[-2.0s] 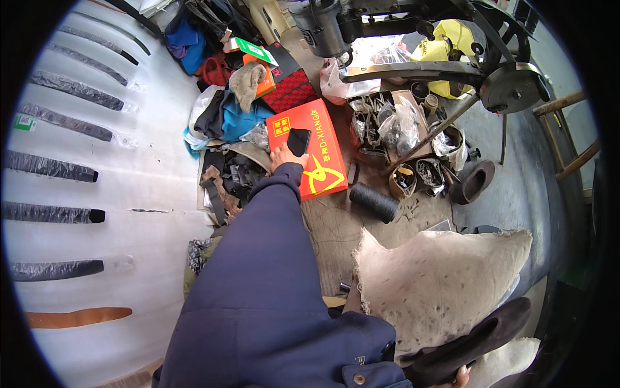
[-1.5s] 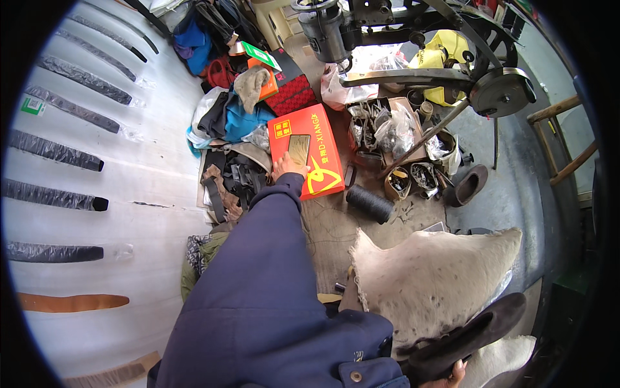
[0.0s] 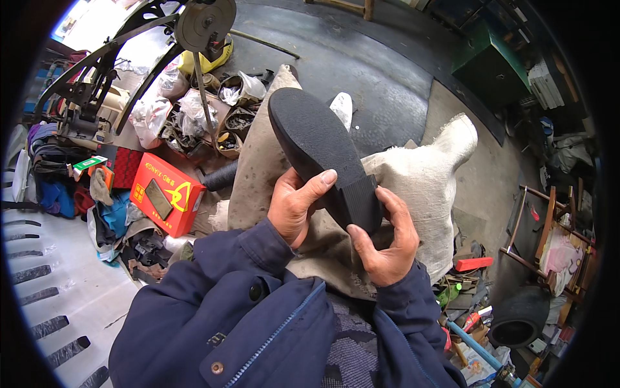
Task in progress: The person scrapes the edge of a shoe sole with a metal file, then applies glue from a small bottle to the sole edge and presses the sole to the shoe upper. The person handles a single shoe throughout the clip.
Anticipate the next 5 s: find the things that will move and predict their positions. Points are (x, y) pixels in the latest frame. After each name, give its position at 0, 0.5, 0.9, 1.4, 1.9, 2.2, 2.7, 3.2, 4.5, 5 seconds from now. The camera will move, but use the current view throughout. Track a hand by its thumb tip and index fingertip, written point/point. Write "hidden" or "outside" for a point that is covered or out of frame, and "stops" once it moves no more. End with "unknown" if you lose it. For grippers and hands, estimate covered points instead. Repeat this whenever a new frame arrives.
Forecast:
dark brown shoe with black sole: (325, 160) (321, 161) (319, 161) (317, 159) (298, 148) (336, 192) (363, 237) (361, 219) (369, 203) (373, 197)
left hand: (329, 173)/(332, 155) (321, 165)/(325, 153) (320, 166)/(324, 155) (326, 171)/(325, 157) (337, 190)/(338, 156) (354, 236)/(362, 194) (372, 220)/(374, 156) (376, 204)/(376, 156) (368, 210)/(372, 163) (371, 210)/(375, 159)
right hand: (360, 230)/(384, 191) (365, 233)/(385, 195) (359, 233)/(378, 196) (359, 228)/(377, 194) (372, 224)/(379, 180) (417, 210)/(426, 171) (403, 206)/(416, 167) (398, 200)/(410, 175) (365, 229)/(405, 174) (369, 227)/(403, 171)

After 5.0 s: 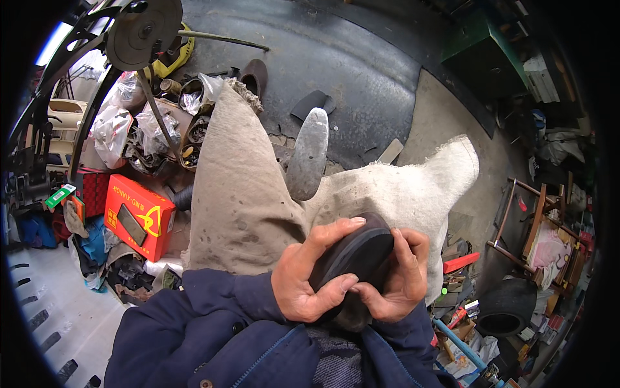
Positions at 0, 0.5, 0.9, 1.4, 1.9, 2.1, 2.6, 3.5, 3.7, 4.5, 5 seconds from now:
dark brown shoe with black sole: (353, 262) (357, 263) (339, 247) (330, 257) (332, 293) (371, 243) (360, 216) (343, 242) (339, 242) (337, 224) (302, 226)
left hand: (349, 280)/(356, 221) (352, 292)/(358, 231) (317, 240)/(314, 179) (305, 265)/(294, 193) (293, 290)/(310, 274) (301, 282)/(312, 254) (327, 289)/(324, 258) (334, 284)/(354, 259) (337, 279)/(348, 267) (329, 294)/(341, 255) (291, 249)/(331, 233)
right hand: (347, 285)/(390, 230) (348, 288)/(389, 237) (338, 288)/(372, 217) (340, 286)/(350, 262) (355, 310)/(362, 285) (478, 289)/(504, 259) (339, 288)/(347, 249) (384, 264)/(352, 242) (384, 258)/(348, 248) (344, 284)/(346, 256) (313, 310)/(348, 242)

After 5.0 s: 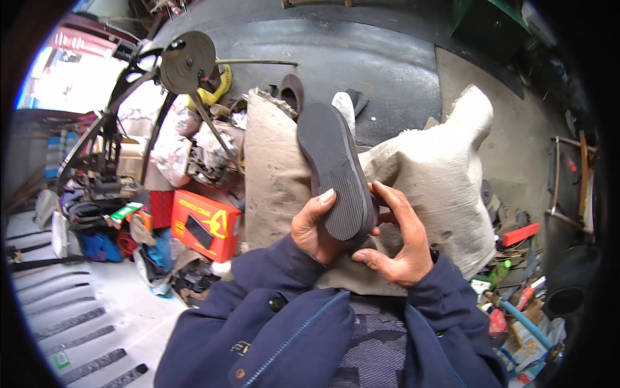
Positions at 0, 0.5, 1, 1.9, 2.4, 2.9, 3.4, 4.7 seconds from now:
dark brown shoe with black sole: (335, 173) (349, 173) (356, 170) (359, 177) (373, 217) (395, 249) (376, 231) (387, 189)
left hand: (327, 191)/(365, 181) (320, 178)/(355, 173) (319, 169)/(362, 161) (339, 182)/(370, 183) (341, 207)/(384, 202) (350, 266)/(356, 234) (387, 236)/(385, 178) (400, 186)/(396, 169)
right hand: (357, 256)/(378, 183) (353, 241)/(378, 181) (347, 216)/(381, 159) (373, 259)/(389, 200) (403, 230)/(409, 203) (416, 250)/(428, 225) (393, 237)/(398, 207) (400, 198)/(414, 170)

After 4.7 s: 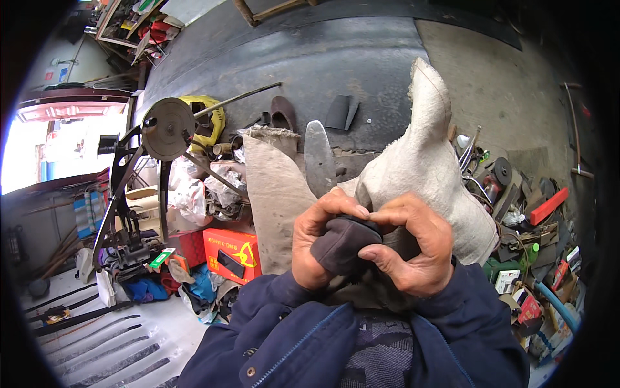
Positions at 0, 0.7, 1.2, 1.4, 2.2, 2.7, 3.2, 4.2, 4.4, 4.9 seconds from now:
dark brown shoe with black sole: (347, 246) (344, 243) (346, 248) (345, 248) (344, 247) (347, 249) (344, 248) (327, 233) (317, 229) (315, 230)
left hand: (359, 242)/(361, 217) (361, 236)/(330, 210) (365, 256)/(330, 224) (364, 255)/(332, 225) (365, 250)/(330, 222) (372, 236)/(350, 201) (364, 242)/(357, 216) (333, 221)/(331, 204) (320, 214)/(319, 200) (316, 219)/(317, 202)
right hand: (364, 252)/(376, 220) (359, 249)/(365, 211) (361, 259)/(364, 220) (361, 258)/(363, 220) (362, 255)/(362, 216) (365, 255)/(363, 214) (357, 252)/(376, 221) (347, 241)/(357, 213) (339, 237)/(345, 209) (336, 239)/(345, 217)

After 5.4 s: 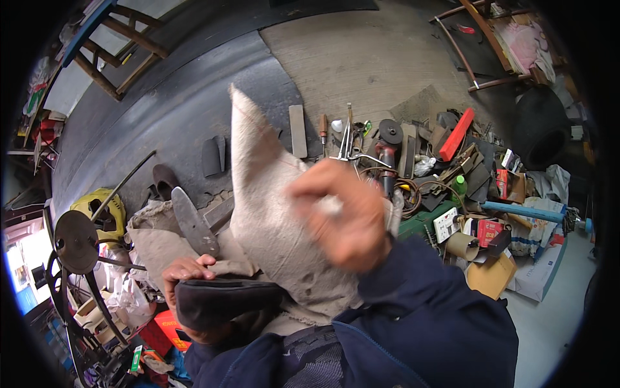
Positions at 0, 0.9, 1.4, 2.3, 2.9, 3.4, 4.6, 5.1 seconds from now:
dark brown shoe with black sole: (225, 301) (213, 273) (226, 287) (228, 299) (229, 298) (229, 297) (247, 294) (240, 287)
small white glue bottle: (337, 125) (359, 108) (381, 91) (288, 265) (284, 261) (283, 255) (289, 278) (284, 275)
left hand: (187, 291)/(187, 274) (220, 257)/(220, 248) (236, 271)/(219, 247) (248, 283)/(195, 250) (252, 284)/(199, 249) (251, 284)/(200, 248) (261, 281)/(237, 265) (256, 274)/(234, 265)
right hand: (301, 208)/(297, 196) (347, 124)/(354, 120) (384, 88)/(374, 65) (287, 284)/(271, 244) (284, 283)/(267, 245) (282, 279)/(266, 232) (257, 303)/(242, 265) (254, 300)/(239, 262)

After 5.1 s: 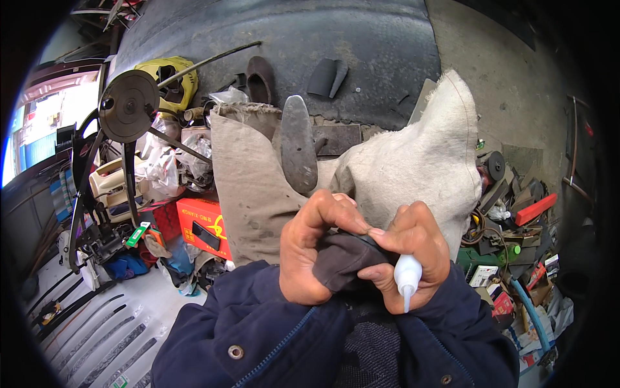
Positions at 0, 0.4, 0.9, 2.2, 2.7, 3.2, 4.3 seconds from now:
dark brown shoe with black sole: (349, 260) (346, 258) (348, 259) (351, 249) (355, 244) (355, 236) (352, 235)
small white glue bottle: (408, 275) (407, 268) (411, 273) (401, 256) (403, 241) (404, 236) (402, 233)
left hand: (372, 253)/(354, 232) (365, 249)/(347, 225) (370, 252)/(352, 230) (366, 236)/(349, 216) (370, 223)/(353, 207) (369, 211)/(356, 200) (368, 203)/(355, 194)
right hand: (352, 278)/(371, 238) (352, 274)/(364, 227) (356, 277)/(368, 237) (355, 254)/(369, 221) (361, 234)/(369, 210) (366, 223)/(371, 204) (366, 217)/(372, 199)

